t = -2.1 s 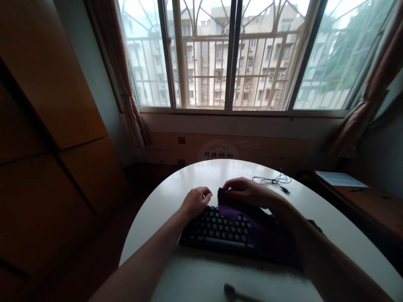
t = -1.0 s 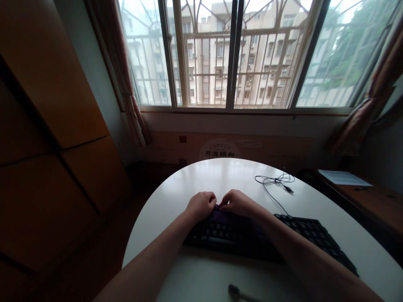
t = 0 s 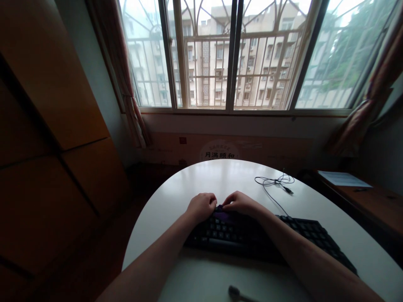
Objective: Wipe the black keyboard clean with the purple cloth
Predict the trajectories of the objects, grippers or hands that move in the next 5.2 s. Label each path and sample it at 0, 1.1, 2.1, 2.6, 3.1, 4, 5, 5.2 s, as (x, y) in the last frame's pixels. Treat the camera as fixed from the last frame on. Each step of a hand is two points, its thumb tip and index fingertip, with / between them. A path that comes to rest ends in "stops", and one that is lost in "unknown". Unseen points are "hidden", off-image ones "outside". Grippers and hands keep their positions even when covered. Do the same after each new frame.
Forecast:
purple cloth: (241, 226) (242, 227) (258, 216) (256, 226) (252, 232) (251, 226) (252, 222) (254, 222)
left hand: (216, 202)/(216, 204) (215, 201)/(216, 204) (216, 202)/(216, 205) (216, 201)/(216, 206) (217, 201)/(216, 207) (229, 201)/(229, 203) (220, 209)/(227, 199) (222, 214)/(232, 198)
right hand: (224, 210)/(222, 209) (225, 209)/(219, 209) (247, 183)/(244, 185) (234, 200)/(232, 202) (230, 207)/(230, 208) (233, 200)/(234, 200) (245, 200)/(236, 188) (244, 198)/(237, 194)

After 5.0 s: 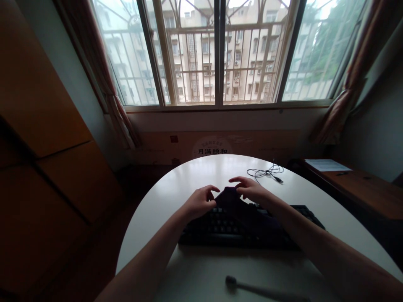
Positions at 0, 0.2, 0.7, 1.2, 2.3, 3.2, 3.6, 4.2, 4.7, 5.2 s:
purple cloth: (246, 214) (247, 214) (242, 214) (234, 216) (232, 212) (222, 206) stops
left hand: (214, 204)/(220, 194) (216, 209)/(224, 193) (206, 197)/(212, 187) (209, 199)/(214, 196) stops
right hand: (237, 193)/(229, 183) (236, 191)/(229, 188) (229, 192)/(226, 187) (223, 206)/(217, 206) (225, 204)/(225, 203) (227, 206)/(221, 205) (228, 207)/(218, 205) (228, 207)/(218, 205) (228, 206)/(219, 204) (226, 204)/(225, 200)

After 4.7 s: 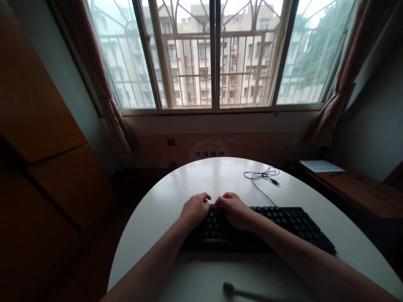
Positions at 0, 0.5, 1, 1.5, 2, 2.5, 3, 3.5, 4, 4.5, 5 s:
purple cloth: (215, 208) (218, 208) (217, 209) (222, 213) (248, 223) (258, 225) (252, 218) (252, 224) (255, 227) stops
left hand: (206, 202)/(211, 201) (206, 202)/(210, 200) (206, 202)/(211, 200) (206, 202)/(210, 200) (207, 202)/(212, 203) (208, 206)/(212, 210) (197, 185)/(198, 186) (208, 195)/(206, 202) (214, 198)/(207, 208) stops
right hand: (225, 210)/(216, 208) (223, 207)/(222, 203) (218, 209)/(219, 207) (218, 206)/(220, 207) (224, 200)/(225, 202) (246, 198)/(246, 199) (231, 193)/(235, 192) (226, 204)/(223, 200) (225, 206)/(223, 207) (226, 204)/(223, 207) (229, 203)/(225, 207)

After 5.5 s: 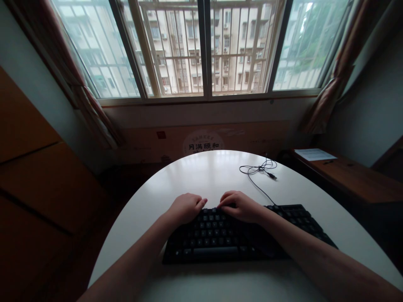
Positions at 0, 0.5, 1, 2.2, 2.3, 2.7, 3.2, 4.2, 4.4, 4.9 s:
right hand: (223, 209)/(215, 211) (225, 212)/(218, 215) (225, 212)/(220, 218) (223, 208)/(219, 211) (221, 210)/(218, 211) (220, 214)/(219, 214) (221, 212)/(218, 211) (218, 212)/(218, 211) (218, 205)/(220, 206) (221, 210)/(221, 210)

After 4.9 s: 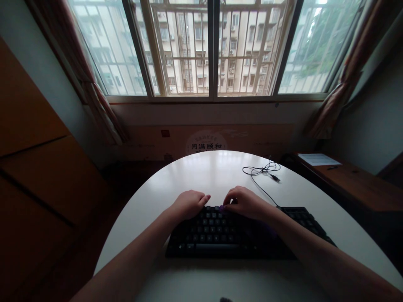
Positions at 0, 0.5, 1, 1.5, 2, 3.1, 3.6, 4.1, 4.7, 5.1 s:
right hand: (224, 208)/(224, 208) (221, 211)/(223, 209) (227, 210)/(222, 210) (223, 210)/(223, 209) (236, 194)/(234, 196) (232, 210)/(226, 210) (227, 210)/(227, 209) (226, 206)/(225, 205) (229, 210)/(225, 209) (229, 208)/(230, 209)

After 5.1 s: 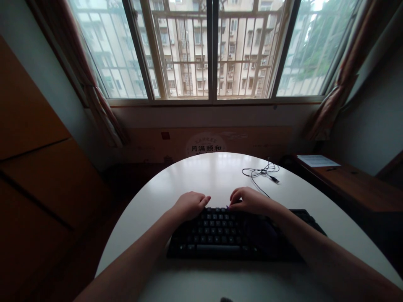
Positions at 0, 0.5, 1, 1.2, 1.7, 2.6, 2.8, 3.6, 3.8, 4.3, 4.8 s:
left hand: (211, 197)/(203, 209) (211, 198)/(204, 209) (218, 204)/(211, 211) stops

